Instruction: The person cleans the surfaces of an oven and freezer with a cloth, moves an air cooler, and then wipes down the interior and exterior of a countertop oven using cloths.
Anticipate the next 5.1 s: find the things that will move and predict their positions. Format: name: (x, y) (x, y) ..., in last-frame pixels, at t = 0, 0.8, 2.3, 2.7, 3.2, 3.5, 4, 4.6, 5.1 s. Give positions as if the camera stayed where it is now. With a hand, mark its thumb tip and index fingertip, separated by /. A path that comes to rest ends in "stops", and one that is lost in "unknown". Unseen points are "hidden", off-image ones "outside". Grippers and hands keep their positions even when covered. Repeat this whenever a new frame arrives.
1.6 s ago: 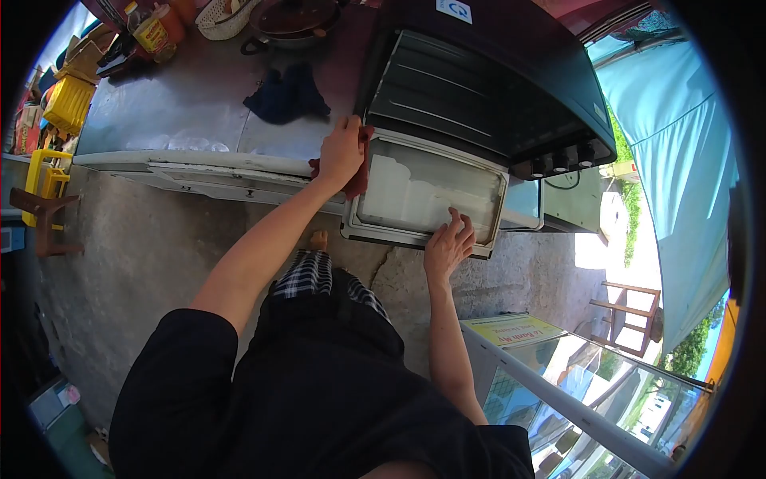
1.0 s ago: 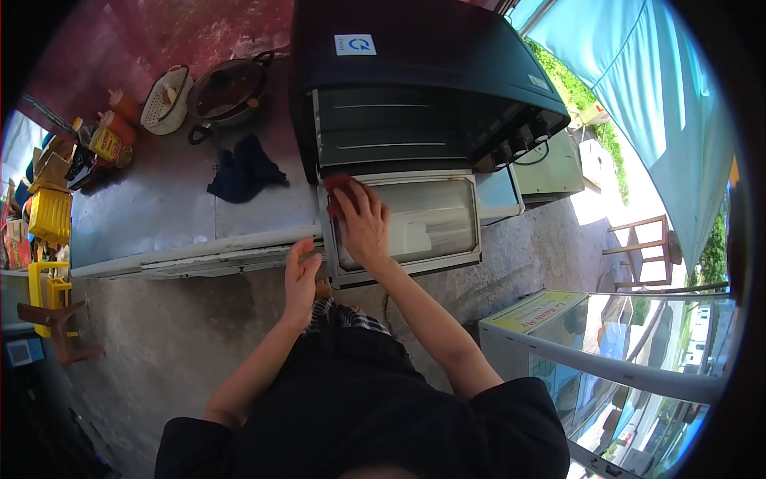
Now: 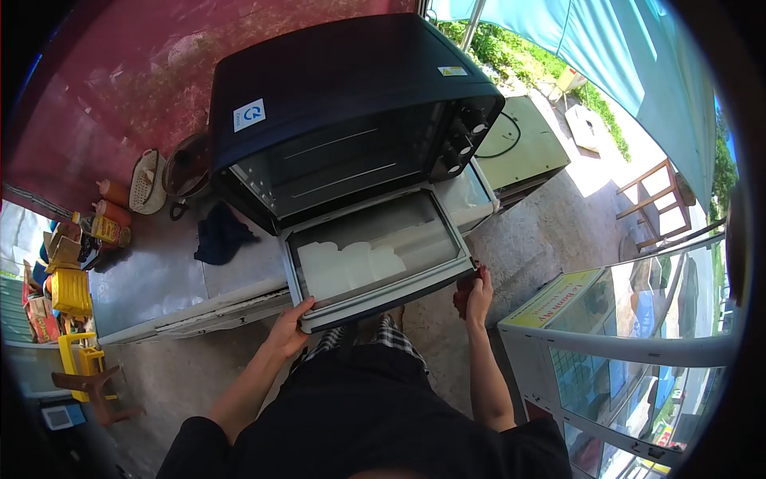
red cloth: (466, 291) (371, 183) (295, 163) (274, 201) (366, 196) (298, 220) (488, 106) (504, 146) (480, 128)
glass oven door with silver handle: (375, 254) (340, 176) (349, 171) stops
left hand: (309, 298)/(316, 298) (255, 244)/(252, 215) (268, 66)/(313, 64) (270, 76)/(314, 81) (292, 78)/(321, 91) (291, 82)/(319, 100) (298, 88)/(319, 103) (308, 99)/(320, 100) (310, 99)/(320, 96)
right hand: (470, 279)/(474, 263) (377, 132)/(361, 151) (259, 184)/(275, 158) (283, 224)/(262, 219) (338, 197)/(354, 188) (281, 232)/(288, 214) (469, 115)/(500, 105) (498, 150)/(513, 132) (475, 145)/(487, 115)

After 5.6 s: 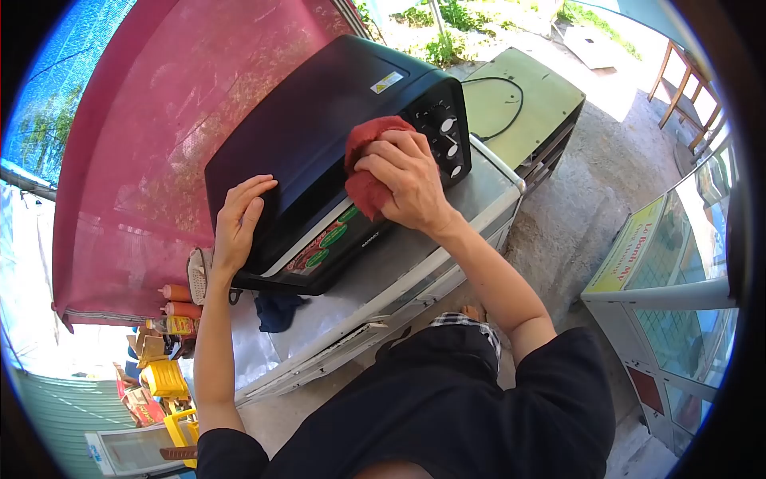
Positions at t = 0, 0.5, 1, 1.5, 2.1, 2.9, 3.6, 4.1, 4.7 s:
red cloth: (372, 162) (399, 135) (423, 157) (433, 182) (435, 164) (468, 165) (358, 270) (423, 211) (290, 303)
left hand: (261, 200)/(271, 184) (261, 208)/(268, 188) (261, 204)/(270, 187) (258, 197)/(267, 186) (265, 203)/(266, 185) (275, 210)/(268, 185) (276, 209)/(269, 184) (275, 205)/(263, 190) (228, 315)/(233, 306)
right hand: (374, 178)/(367, 168) (394, 157)/(393, 119) (404, 175)/(410, 138) (440, 171)/(449, 156) (427, 156)/(432, 143) (470, 157)/(457, 138) (357, 277)/(363, 246) (396, 225)/(404, 214) (289, 295)/(288, 279)

